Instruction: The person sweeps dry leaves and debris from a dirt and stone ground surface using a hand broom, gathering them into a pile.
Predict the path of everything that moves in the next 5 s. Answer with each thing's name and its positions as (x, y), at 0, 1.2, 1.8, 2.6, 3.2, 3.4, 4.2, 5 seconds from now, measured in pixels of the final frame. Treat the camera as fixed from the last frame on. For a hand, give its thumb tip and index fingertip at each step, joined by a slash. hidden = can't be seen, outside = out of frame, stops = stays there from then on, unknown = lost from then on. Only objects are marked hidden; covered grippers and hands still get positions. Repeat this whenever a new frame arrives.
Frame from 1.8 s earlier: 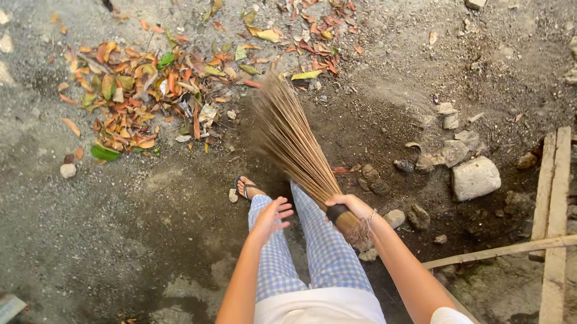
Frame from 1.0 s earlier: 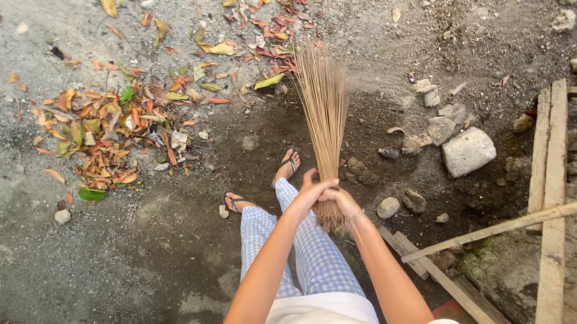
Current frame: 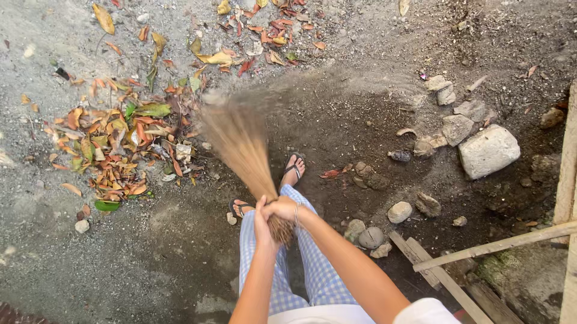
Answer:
brown stick hand broom: (250, 167) (308, 93) (331, 49) outside outside outside outside outside
pile of dry leaves: (117, 144) (124, 136) (124, 136) (124, 136) (124, 136) (124, 136) (124, 136) (111, 85)
left hand: (261, 199)/(275, 195) (299, 141)/(304, 149) (280, 152)/(287, 155) (261, 149)/(268, 151) (348, 88)/(351, 93) (357, 80)/(361, 84) (342, 97)/(344, 98) (334, 115)/(336, 110)
right hand: (264, 209)/(266, 210) (296, 152)/(318, 151) (315, 115)/(335, 112) (363, 55)/(384, 57) (417, 29)/(442, 23) (405, 17)/(424, 18) (370, 26)/(381, 14) outside

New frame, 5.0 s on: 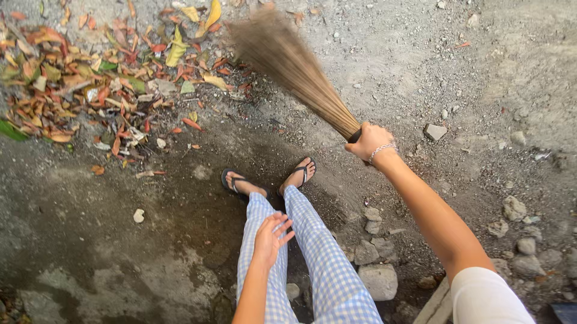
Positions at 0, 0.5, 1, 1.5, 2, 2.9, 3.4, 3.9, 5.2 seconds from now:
brown stick hand broom: (304, 83) (301, 95) (278, 74) (224, 91) outside (229, 56) (183, 40) (230, 97) (171, 114)
pile of dry leaves: (90, 81) (88, 87) (88, 87) (56, 99) (60, 70) (62, 75) (75, 93) (76, 102) (76, 102)
flat white strip of wood: outside outside outside outside outside (211, 16) (185, 32) (158, 50) (158, 50)
left hand: (275, 220)/(279, 215) (252, 222)/(258, 216) (224, 232)/(225, 220) (224, 230)/(222, 219) (262, 179)/(258, 175) (283, 80)/(295, 84) (205, 104)/(226, 105) (231, 149)/(250, 150) (171, 178)/(194, 167)
right hand: (348, 148)/(366, 136) (300, 153)/(312, 150) (280, 145)/(299, 139) (285, 163)/(305, 147) (393, 30)/(404, 39) (298, 84)/(315, 77) (214, 79)/(233, 73) (240, 159)/(258, 157) (185, 155)/(199, 160)

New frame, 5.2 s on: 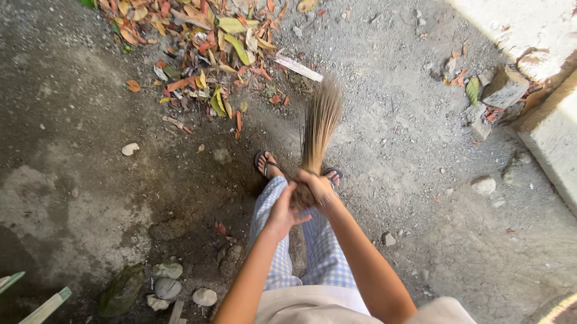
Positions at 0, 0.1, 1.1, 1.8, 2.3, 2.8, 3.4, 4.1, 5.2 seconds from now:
brown stick hand broom: (316, 142) (296, 141) (316, 63) (337, 22) outside outside (305, 24) (235, 164) (171, 209)
pile of dry leaves: (194, 40) (194, 40) (177, 13) (177, 8) (185, 30) stops
flat white strip of wood: (298, 68) (298, 68) hidden outside (242, 16) stops
left hand: (289, 185)/(300, 185) (272, 184)/(286, 182) (272, 153)/(280, 148) (297, 108)/(304, 107) (301, 106)/(307, 104) (295, 109)/(300, 105) (282, 146)/(285, 139) (275, 206)/(284, 197) (244, 234)/(252, 222)
right hand: (300, 173)/(299, 179) (289, 157)/(284, 167) (358, 104)/(348, 111) (383, 80)/(389, 73) (352, 36)/(357, 40) (338, 13)/(350, 14) (345, 72)/(349, 77) (259, 152)/(269, 155) (196, 205)/(214, 206)

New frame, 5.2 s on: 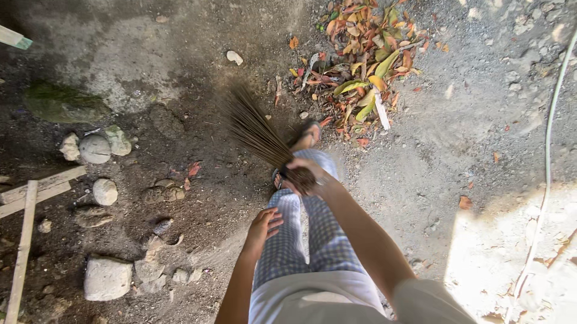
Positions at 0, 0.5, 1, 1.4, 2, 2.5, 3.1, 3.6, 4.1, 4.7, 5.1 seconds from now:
brown stick hand broom: (269, 144) (371, 104) (382, 80) outside (391, 33) outside outside outside outside outside outside
pile of dry leaves: (361, 63) (378, 40) outside outside outside outside outside outside outside outside outside
left hand: (270, 211)/(277, 209) (269, 167)/(274, 169) (297, 118)/(302, 122) (294, 89)/(302, 89) outside outside outside outside outside outside outside
right hand: (289, 166)/(286, 176) (399, 134)/(390, 143) (404, 133)/(389, 148) (352, 19)/(337, 35) (394, 73)/(369, 82) outside outside outside outside outside outside

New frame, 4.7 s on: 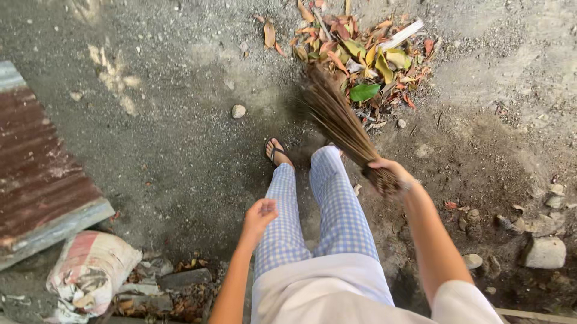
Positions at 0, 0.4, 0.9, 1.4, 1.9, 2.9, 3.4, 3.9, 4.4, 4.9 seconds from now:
brown stick hand broom: (347, 133) (414, 153) (408, 147) outside (337, 38) (314, 8) (397, 122) (427, 153) (405, 164) (170, 39)
pile of dry leaves: (362, 61) (379, 50) (413, 51) (385, 11) outside (405, 13) (398, 41) (402, 71) (388, 72) (388, 72)
left hand: (278, 212)/(276, 203) (287, 203)/(286, 194) (330, 178)/(330, 173) (254, 133)/(263, 137) (253, 130)/(260, 133) (258, 129)/(264, 132) (253, 132)/(257, 135) (315, 162)/(319, 160) (309, 178)/(310, 172) (164, 124)/(177, 119)
right hand: (371, 164)/(365, 164) (454, 209)/(440, 211) (432, 220)/(420, 221) (273, 24)/(266, 34) (366, 74)/(343, 92) (337, 52)/(316, 68) (421, 174)/(401, 181) (429, 221)/(407, 221) (421, 212)/(405, 210) (207, 75)/(218, 91)

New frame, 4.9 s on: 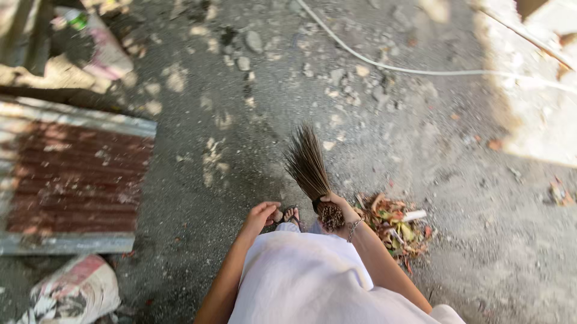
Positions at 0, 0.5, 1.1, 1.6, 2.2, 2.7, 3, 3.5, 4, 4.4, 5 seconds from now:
brown stick hand broom: (315, 178) (233, 101) outside outside outside outside outside outside outside outside outside
left hand: (271, 205)/(277, 206) (228, 118)/(242, 124) outside outside outside outside outside outside outside outside outside
right hand: (325, 197)/(321, 204) (248, 107)/(243, 119) outside outside outside outside outside outside outside outside outside

